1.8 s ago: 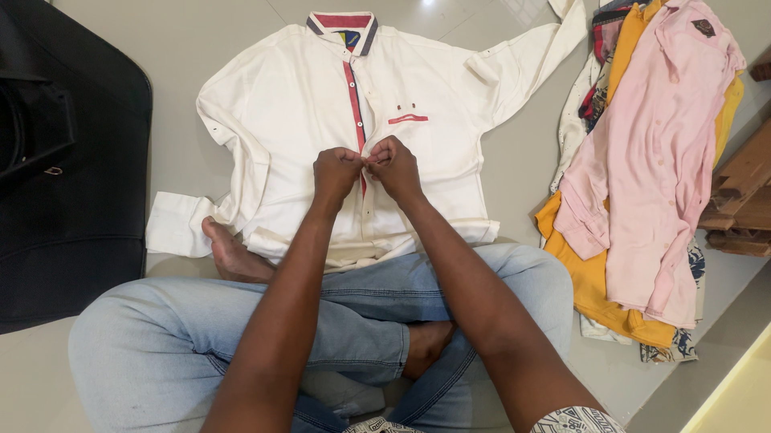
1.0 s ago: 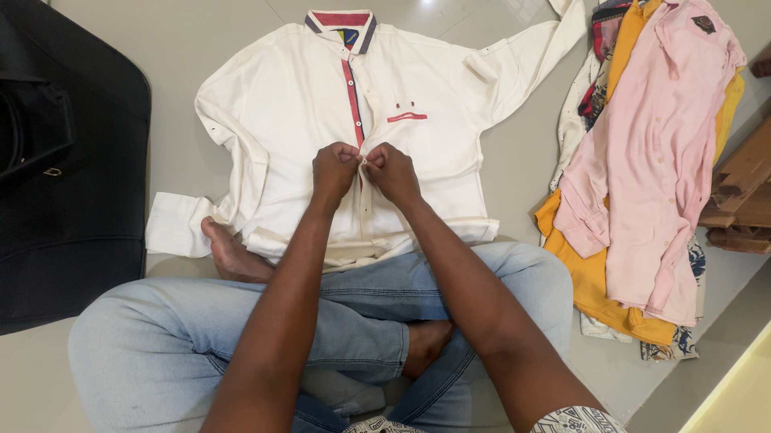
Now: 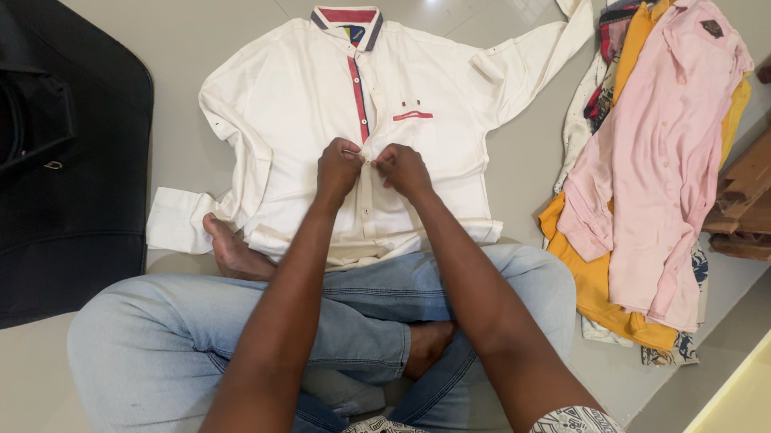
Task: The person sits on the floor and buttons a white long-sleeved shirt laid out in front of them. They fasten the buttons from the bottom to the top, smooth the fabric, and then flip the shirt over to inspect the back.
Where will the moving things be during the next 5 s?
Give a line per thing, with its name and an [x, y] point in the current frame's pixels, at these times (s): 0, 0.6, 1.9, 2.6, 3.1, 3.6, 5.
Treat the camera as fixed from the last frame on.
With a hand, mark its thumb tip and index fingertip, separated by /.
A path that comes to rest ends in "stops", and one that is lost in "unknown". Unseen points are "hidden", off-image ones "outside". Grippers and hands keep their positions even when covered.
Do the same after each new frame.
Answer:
white long-sleeved shirt: [364, 144] [360, 164] stops
left hand: [361, 159]/[356, 151] [374, 199]/[329, 157] [374, 168]/[346, 127] [355, 148]/[359, 146] [360, 163]/[363, 161] [366, 163]/[364, 164] [364, 157]/[364, 155]
right hand: [373, 162]/[383, 166] [396, 200]/[435, 143] [370, 205]/[388, 207] [365, 174]/[378, 158] [381, 163]/[387, 154] [382, 163]/[379, 160] [374, 160]/[380, 147]

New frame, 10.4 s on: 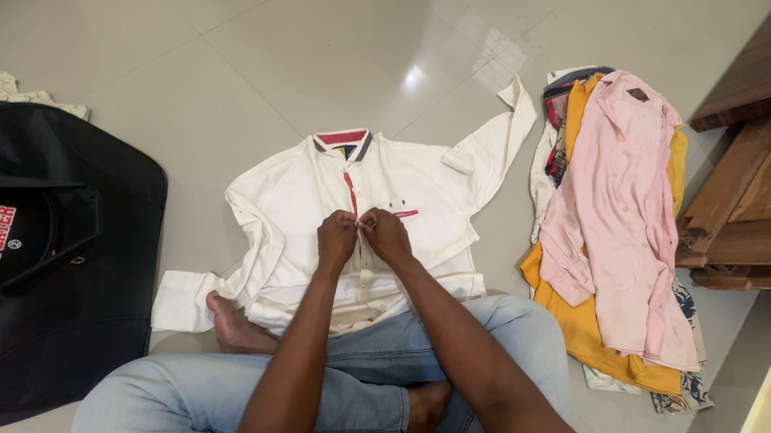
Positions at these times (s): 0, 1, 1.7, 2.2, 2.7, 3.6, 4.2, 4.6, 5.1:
white long-sleeved shirt: [357, 231] [357, 233] [361, 250] [354, 243] [357, 248] [354, 247] stops
left hand: [356, 221]/[354, 219] [363, 221]/[333, 196] [371, 244]/[332, 208] [379, 253]/[330, 207] [348, 221]/[346, 213] [354, 224]/[351, 219] [354, 214]/[352, 213] [352, 213]/[339, 204] [349, 209]/[349, 204]
right hand: [363, 226]/[365, 221] [401, 207]/[418, 187] [399, 225]/[406, 210] [370, 233]/[393, 189] [357, 231]/[363, 217] [365, 217]/[374, 212] [369, 217]/[362, 209] [363, 221]/[357, 209] [358, 213]/[357, 201]

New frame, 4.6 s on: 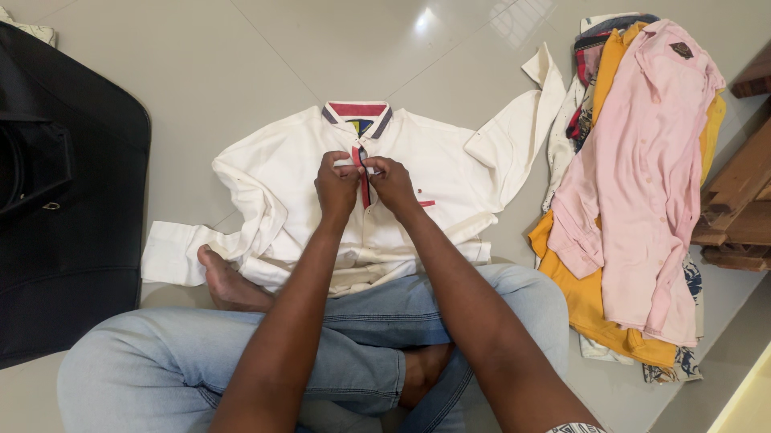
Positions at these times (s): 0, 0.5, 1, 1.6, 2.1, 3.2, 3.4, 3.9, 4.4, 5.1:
white long-sleeved shirt: [361, 200] [363, 197] [364, 198] [362, 199] [363, 201] [363, 199] [363, 198] [357, 196] [354, 190] [335, 178]
left hand: [361, 167]/[348, 158] [359, 164]/[359, 159] [360, 164]/[360, 159] [361, 168]/[362, 165] [367, 168]/[364, 170] [362, 163]/[361, 162] [362, 163]/[360, 161] [353, 169]/[350, 160] [363, 173]/[349, 145] [323, 132]/[300, 106]
right hand: [372, 178]/[366, 165] [368, 169]/[368, 155] [368, 169]/[368, 155] [374, 168]/[369, 158] [371, 174]/[373, 161] [369, 169]/[370, 163] [370, 170]/[371, 164] [358, 208]/[370, 203] [364, 202]/[369, 167] [430, 186]/[446, 164]

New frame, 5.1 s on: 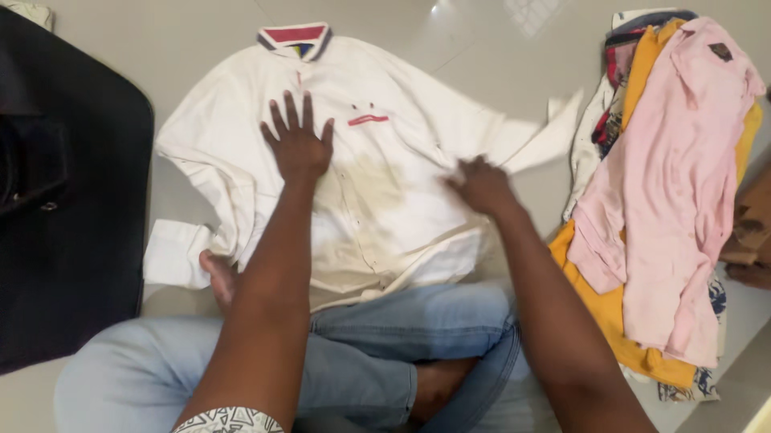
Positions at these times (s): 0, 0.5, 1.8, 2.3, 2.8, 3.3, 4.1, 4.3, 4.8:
white long-sleeved shirt: [343, 171] [332, 154] [356, 148] [368, 138] [316, 207] [366, 153] [368, 157] [366, 161] [371, 151]
left hand: [332, 120]/[307, 92] [291, 84]/[257, 55] [230, 233]/[236, 187] [167, 154]/[162, 142] [91, 102]/[105, 85] [273, 178]/[232, 130] [247, 202]/[243, 194] [209, 173]/[201, 167] [282, 39]/[261, 10]
right hand: [443, 181]/[461, 158] [391, 244]/[368, 196] [415, 239]/[402, 209] [438, 229]/[447, 192] [475, 215]/[469, 184] [481, 180]/[505, 180] [466, 178]/[478, 144] [481, 167]/[493, 140] [501, 151]/[523, 138]

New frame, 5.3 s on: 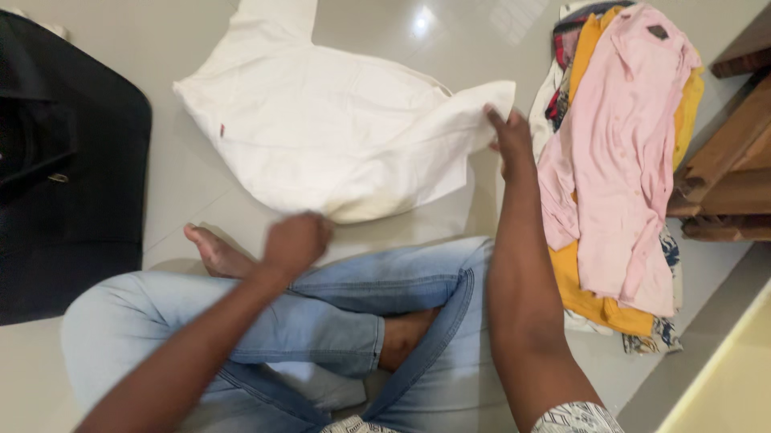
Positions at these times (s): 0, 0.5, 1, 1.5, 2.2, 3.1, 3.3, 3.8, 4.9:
white long-sleeved shirt: [337, 130] [329, 126] [323, 124] [350, 121] [363, 126] [362, 124] [365, 127] [360, 119] [322, 168]
left hand: [329, 226]/[317, 234] [396, 229]/[404, 216] [409, 192]/[414, 178] [246, 233]/[258, 233] [279, 166]/[279, 169] [235, 140]/[226, 126] [233, 134]/[195, 125] [221, 112]/[217, 111] [266, 192]/[251, 156]
right hand: [482, 122]/[485, 131] [441, 161]/[455, 159] [468, 99]/[480, 91] [515, 111]/[532, 93] [346, 232]/[333, 201] [398, 180]/[390, 182] [334, 206]/[318, 186] [362, 171]/[350, 144] [393, 214]/[390, 218]

